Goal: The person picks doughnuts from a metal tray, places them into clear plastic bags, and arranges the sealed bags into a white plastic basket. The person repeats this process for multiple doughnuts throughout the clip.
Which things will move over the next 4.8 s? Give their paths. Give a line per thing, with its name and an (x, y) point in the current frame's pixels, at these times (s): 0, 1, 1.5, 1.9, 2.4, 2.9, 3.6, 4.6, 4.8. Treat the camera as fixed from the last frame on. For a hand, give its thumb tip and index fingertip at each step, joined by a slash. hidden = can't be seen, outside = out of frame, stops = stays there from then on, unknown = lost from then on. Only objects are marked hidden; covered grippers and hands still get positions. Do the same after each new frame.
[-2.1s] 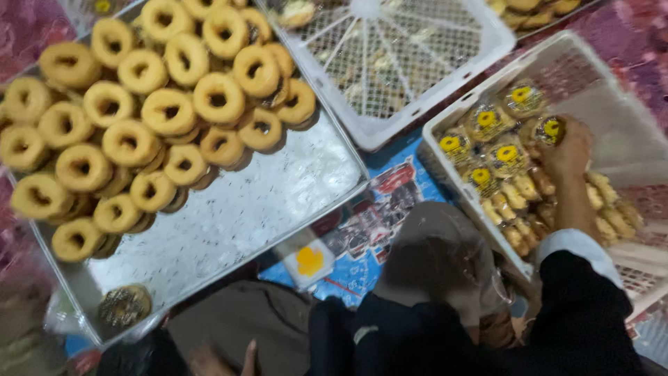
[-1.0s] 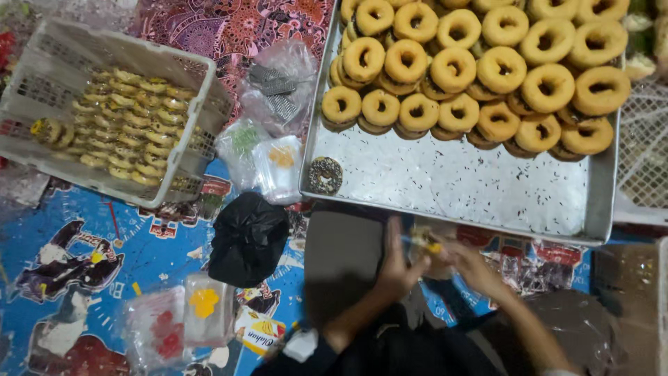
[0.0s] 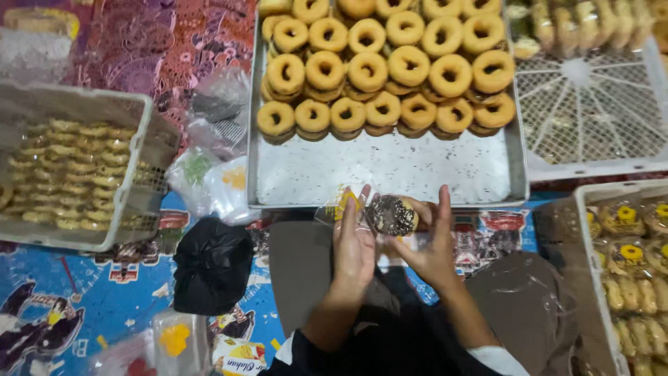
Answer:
chocolate sprinkle doughnut: (392, 215) (467, 273) (429, 294) (399, 311) (359, 271) (468, 228) stops
clear plastic bag with yellow label: (348, 210) (474, 274) (432, 293) (399, 308) (359, 271) (468, 228) stops
chocolate sprinkle doughnut: (450, 75) (450, 75) (450, 75) (450, 75) (450, 75) (450, 75) (450, 75) (436, 228) (453, 271)
clear plastic bag with yellow label: hidden hidden hidden hidden (411, 238) (379, 234) (333, 228) (442, 233) (462, 274)
left hand: (349, 205)/(359, 190) (457, 253)/(456, 241) (473, 345)/(483, 346) (380, 284)/(390, 280) (349, 285)/(346, 277) (397, 253)/(384, 222) (324, 212)/(344, 210) (457, 242)/(447, 219) (461, 261)/(461, 249)
right hand: (391, 242)/(444, 192) (495, 264)/(492, 252) (491, 321)/(490, 306) (416, 279)/(402, 282) (373, 266)/(375, 251) (413, 225)/(415, 208) (451, 135)/(452, 130) (476, 268)/(511, 237) (498, 261)/(495, 252)

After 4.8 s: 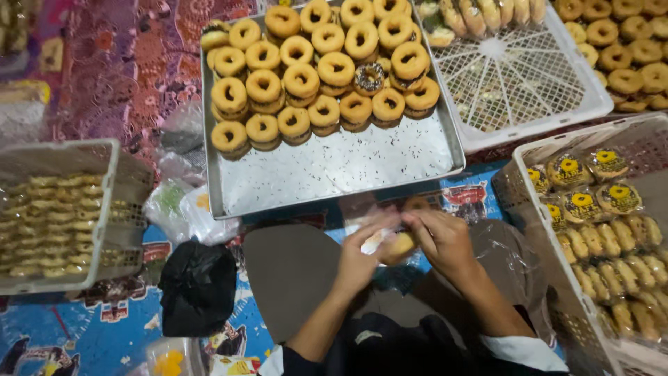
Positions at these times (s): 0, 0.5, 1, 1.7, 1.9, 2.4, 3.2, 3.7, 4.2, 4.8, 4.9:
chocolate sprinkle doughnut: (397, 247) (356, 251) (320, 255) (404, 214) (415, 208) stops
clear plastic bag with yellow label: (395, 242) (354, 249) (320, 255) (404, 214) (415, 208) stops
chocolate sprinkle doughnut: (336, 69) (336, 69) (336, 69) (336, 69) (336, 69) (336, 69) (368, 220) (379, 209) (409, 292) (348, 278) (308, 240)
clear plastic bag with yellow label: hidden (367, 233) (367, 233) (367, 233) (363, 232) (343, 224) (336, 179) (376, 210) (409, 286) (347, 275) (308, 241)
left hand: (382, 225)/(385, 217) (404, 294)/(410, 288) (297, 262)/(300, 264) (359, 240)/(343, 223) (366, 242)/(349, 219) (330, 232)/(331, 228) (326, 170)/(335, 155) (382, 216)/(379, 199) (389, 273)/(396, 275) (319, 259)/(326, 260) (291, 267)/(293, 267)
right hand: (411, 219)/(407, 211) (435, 252)/(432, 236) (336, 246)/(331, 245) (396, 212)/(400, 202) (370, 223)/(367, 215) (347, 247)/(334, 237) (382, 210)/(367, 204) (394, 226)/(402, 204) (436, 246)/(428, 226) (357, 248)/(350, 247) (336, 253)/(333, 248)

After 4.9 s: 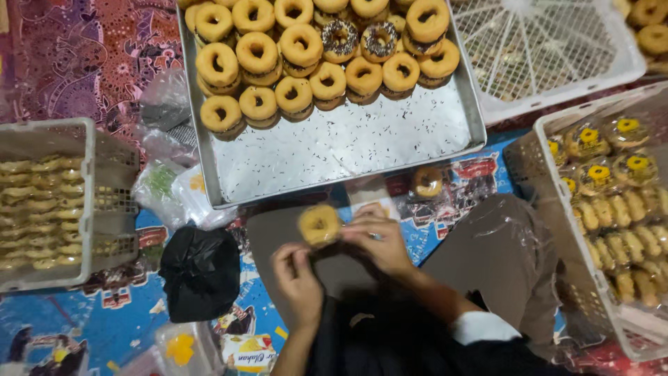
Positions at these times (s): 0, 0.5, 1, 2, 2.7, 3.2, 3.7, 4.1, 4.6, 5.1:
chocolate sprinkle doughnut: (319, 225) (415, 196) (478, 248) (584, 227) stops
clear plastic bag with yellow label: (320, 227) (415, 196) (478, 248) (584, 227) stops
chocolate sprinkle doughnut: (301, 45) (301, 45) (301, 45) (301, 45) (301, 45) (301, 45) (357, 154) (388, 210) (401, 198) (431, 297)
clear plastic bag with yellow label: hidden hidden (384, 208) (384, 208) (338, 213) (292, 218) (287, 162) (356, 171) (399, 201) (431, 293)
left hand: (305, 256)/(307, 256) (399, 207)/(396, 202) (461, 220)/(481, 235) (424, 213)/(428, 215) (364, 229)/(344, 195) (283, 214)/(299, 201) (262, 153)/(287, 139) (375, 181)/(356, 144) (410, 205)/(395, 180) (424, 267)/(429, 260)
right hand: (353, 241)/(349, 236) (416, 196)/(418, 193) (517, 272)/(503, 244) outside (356, 204)/(349, 191) (326, 228)/(319, 224) (372, 145)/(351, 139) (402, 204)/(389, 187) (427, 232)/(458, 182) (449, 260)/(445, 245)

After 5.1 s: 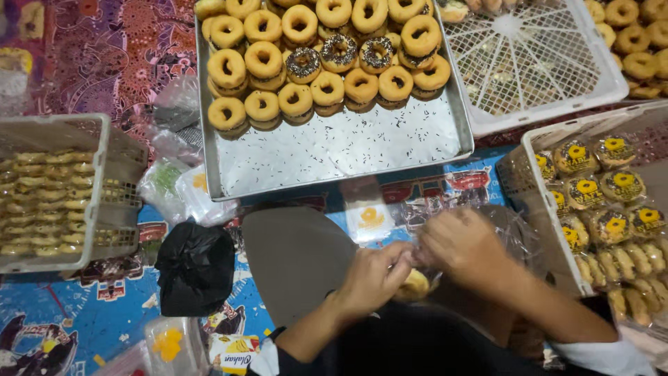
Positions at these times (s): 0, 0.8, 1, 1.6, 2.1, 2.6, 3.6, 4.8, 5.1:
chocolate sprinkle doughnut: (413, 283) (293, 244) (319, 258) (416, 200) (416, 200) (416, 200) (416, 200) hidden hidden
clear plastic bag with yellow label: (413, 279) (288, 243) (316, 256) (416, 200) (416, 200) (416, 200) (416, 200) hidden hidden
chocolate sprinkle doughnut: (227, 68) (227, 68) (227, 68) (227, 68) (227, 68) (307, 187) (427, 286) (393, 209) (425, 204)
clear plastic bag with yellow label: hidden (358, 217) (358, 217) (295, 214) (230, 211) (229, 156) (426, 281) (393, 209) (425, 204)
left hand: (406, 252)/(412, 246) (283, 266)/(279, 265) (303, 276)/(302, 265) (369, 235)/(353, 202) (222, 213)/(241, 201) (219, 157)/(242, 141) (415, 256)/(417, 258) (348, 259)/(337, 237) (359, 235)/(341, 219)
right hand: (433, 251)/(429, 235) (317, 247)/(317, 249) (331, 261)/(330, 250) (378, 212)/(379, 205) (277, 184)/(271, 188) (318, 166)/(301, 164) (439, 251)/(431, 235) (398, 217)/(404, 207) (390, 211)/(397, 202)

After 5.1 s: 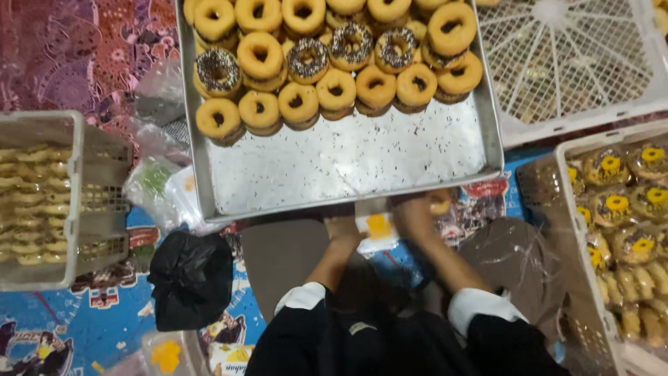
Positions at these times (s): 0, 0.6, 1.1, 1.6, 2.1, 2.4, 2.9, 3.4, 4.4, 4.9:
chocolate sprinkle doughnut: (260, 55) (260, 55) (285, 74) (382, 239) (392, 227) (426, 288) (373, 266) (332, 249) (514, 295) (638, 308)
clear plastic bag with yellow label: (376, 223) (334, 230) (242, 195) (351, 209) (393, 238) (424, 285) (372, 266) (332, 251) (514, 295) (638, 308)
left hand: (368, 235)/(349, 217) (334, 243)/(316, 228) (222, 197)/(248, 178) (362, 211)/(367, 188) (400, 235)/(409, 222) (407, 264)/(415, 250) (435, 363)/(438, 350) (319, 284)/(318, 281) (476, 279)/(488, 281) (503, 289)/(511, 295)
right hand: (401, 211)/(409, 201) (354, 273)/(339, 245) (294, 102)/(294, 102) (403, 233)/(391, 211) (429, 264)/(447, 226) (443, 260)/(434, 244) (456, 307)/(444, 283) (366, 265)/(363, 261) (516, 325)/(508, 307) (614, 316)/(627, 290)

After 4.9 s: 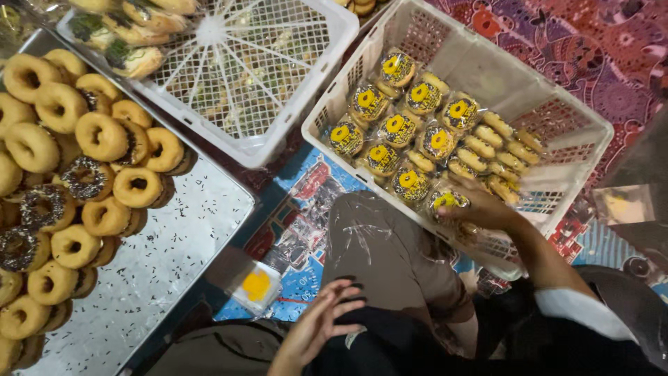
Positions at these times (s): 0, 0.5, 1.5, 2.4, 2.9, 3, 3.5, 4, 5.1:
chocolate sprinkle doughnut: (101, 136) (101, 136) (101, 136) (101, 136) (226, 334) (224, 340) (202, 343) outside (258, 275)
clear plastic bag with yellow label: (255, 285) (255, 285) (255, 285) outside (129, 336) (167, 329) (203, 340) outside (259, 274)
left hand: (329, 292)/(348, 283) (301, 288)/(315, 279) (209, 324)/(203, 315) outside/(120, 375) outside/(105, 336) (105, 369)/(131, 332) (189, 375)/(168, 348) outside (232, 370)/(211, 356)
right hand: (445, 217)/(445, 184) (485, 130)/(489, 113) (372, 163)/(372, 146) (123, 305)/(105, 288) (196, 344)/(186, 305) (209, 361)/(197, 326) outside (270, 343)/(250, 330) (254, 285)/(255, 277)

